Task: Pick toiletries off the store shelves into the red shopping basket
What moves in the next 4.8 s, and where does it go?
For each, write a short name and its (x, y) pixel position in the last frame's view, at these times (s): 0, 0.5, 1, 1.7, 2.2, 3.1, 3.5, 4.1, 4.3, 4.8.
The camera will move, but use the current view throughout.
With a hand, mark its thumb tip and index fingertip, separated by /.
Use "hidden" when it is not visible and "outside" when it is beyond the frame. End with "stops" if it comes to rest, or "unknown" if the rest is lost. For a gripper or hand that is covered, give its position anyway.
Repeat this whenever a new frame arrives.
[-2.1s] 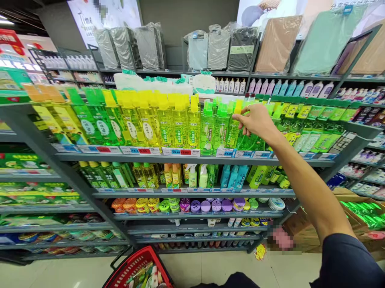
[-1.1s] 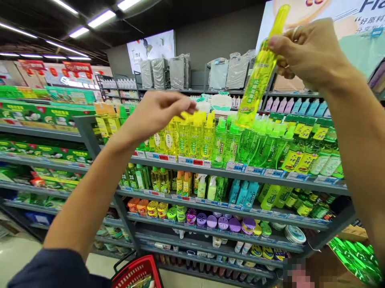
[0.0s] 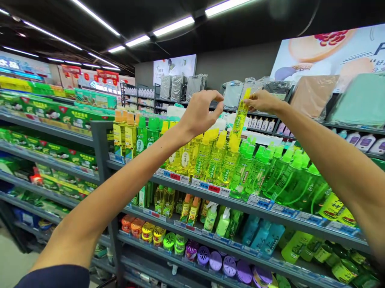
yellow spray bottle: (241, 117) (236, 128) (233, 134) hidden hidden hidden hidden hidden hidden hidden
left hand: (221, 104)/(225, 105) (217, 112)/(222, 112) (221, 122)/(225, 122) (222, 127)/(226, 128) (225, 134)/(228, 134) (275, 150)/(273, 150) (281, 142)/(276, 141) (273, 146)/(272, 144) (274, 147)/(273, 145) (281, 149)/(279, 148)
right hand: (242, 103)/(244, 106) (234, 122)/(238, 123) (230, 137)/(233, 135) (230, 146)/(230, 142) (234, 139)/(232, 141) (284, 148)/(281, 142) (267, 156)/(265, 150) (269, 155)/(270, 152) (274, 154)/(273, 147) (293, 155)/(294, 155)

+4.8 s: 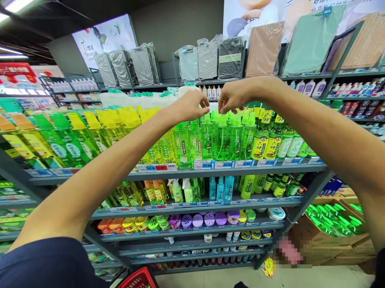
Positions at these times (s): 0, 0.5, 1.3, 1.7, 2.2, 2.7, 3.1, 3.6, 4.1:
left hand: (207, 111)/(208, 110) (208, 111)/(211, 109) (224, 128)/(218, 124) (226, 128)/(221, 125) (225, 128)/(222, 127) (226, 130)/(222, 126) (211, 110)/(210, 106) (201, 96)/(205, 92) (201, 104)/(204, 101)
right hand: (220, 113)/(223, 114) (215, 116)/(222, 114) (215, 122)/(219, 119) (218, 120)/(222, 119) (223, 120)/(226, 119) (220, 122)/(222, 117) (212, 111)/(217, 106) (201, 122)/(206, 117) (203, 121)/(207, 115)

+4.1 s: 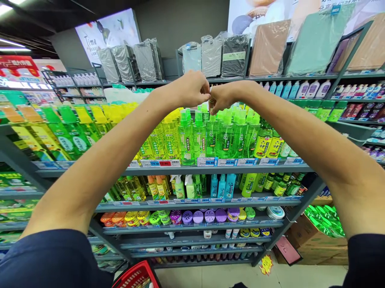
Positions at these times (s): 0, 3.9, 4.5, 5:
left hand: (207, 102)/(210, 99) outside outside outside
right hand: (208, 118)/(211, 113) outside outside outside

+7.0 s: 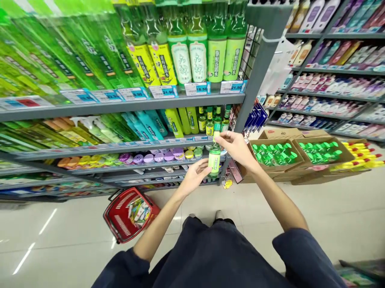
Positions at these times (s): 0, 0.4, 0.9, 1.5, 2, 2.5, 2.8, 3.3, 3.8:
small green glass bottle: (215, 154) (217, 160) (208, 164) (217, 157) (224, 121) (221, 120) (219, 121) stops
left hand: (213, 166)/(215, 159) (221, 173)/(217, 166) (212, 175)/(211, 167) (218, 171)/(216, 160) (205, 132)/(206, 129) (211, 130)/(207, 125) (211, 129)/(208, 127) (211, 129)/(209, 127) (207, 130)/(205, 126)
right hand: (213, 136)/(216, 139) (214, 146)/(216, 147) (204, 158)/(208, 158) (215, 148)/(217, 148) (224, 115)/(225, 111) (222, 115)/(223, 111) (218, 115)/(218, 115) (219, 115)/(220, 114) (226, 123)/(225, 120)

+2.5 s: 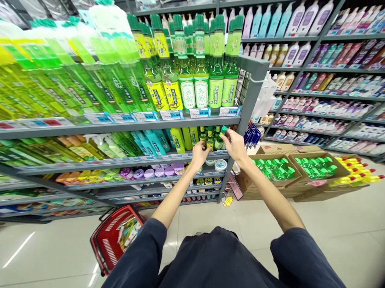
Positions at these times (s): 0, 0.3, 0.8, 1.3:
right hand: (221, 135)/(221, 131) (217, 134)/(217, 135) (218, 134)/(219, 133) (224, 141)/(223, 139)

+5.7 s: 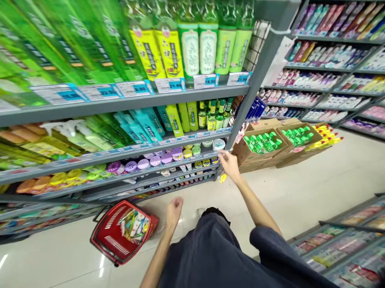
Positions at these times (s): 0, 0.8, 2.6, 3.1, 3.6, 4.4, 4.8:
white tube with red label: hidden hidden (124, 227) (128, 227) (108, 234) outside outside
left hand: (183, 199)/(186, 201) (212, 131)/(210, 131) (129, 281)/(137, 277) (145, 285)/(154, 283) outside outside outside
right hand: (219, 155)/(218, 153) (224, 130)/(222, 130) (133, 232)/(135, 229) (132, 227)/(135, 226) (113, 236)/(116, 233) outside outside

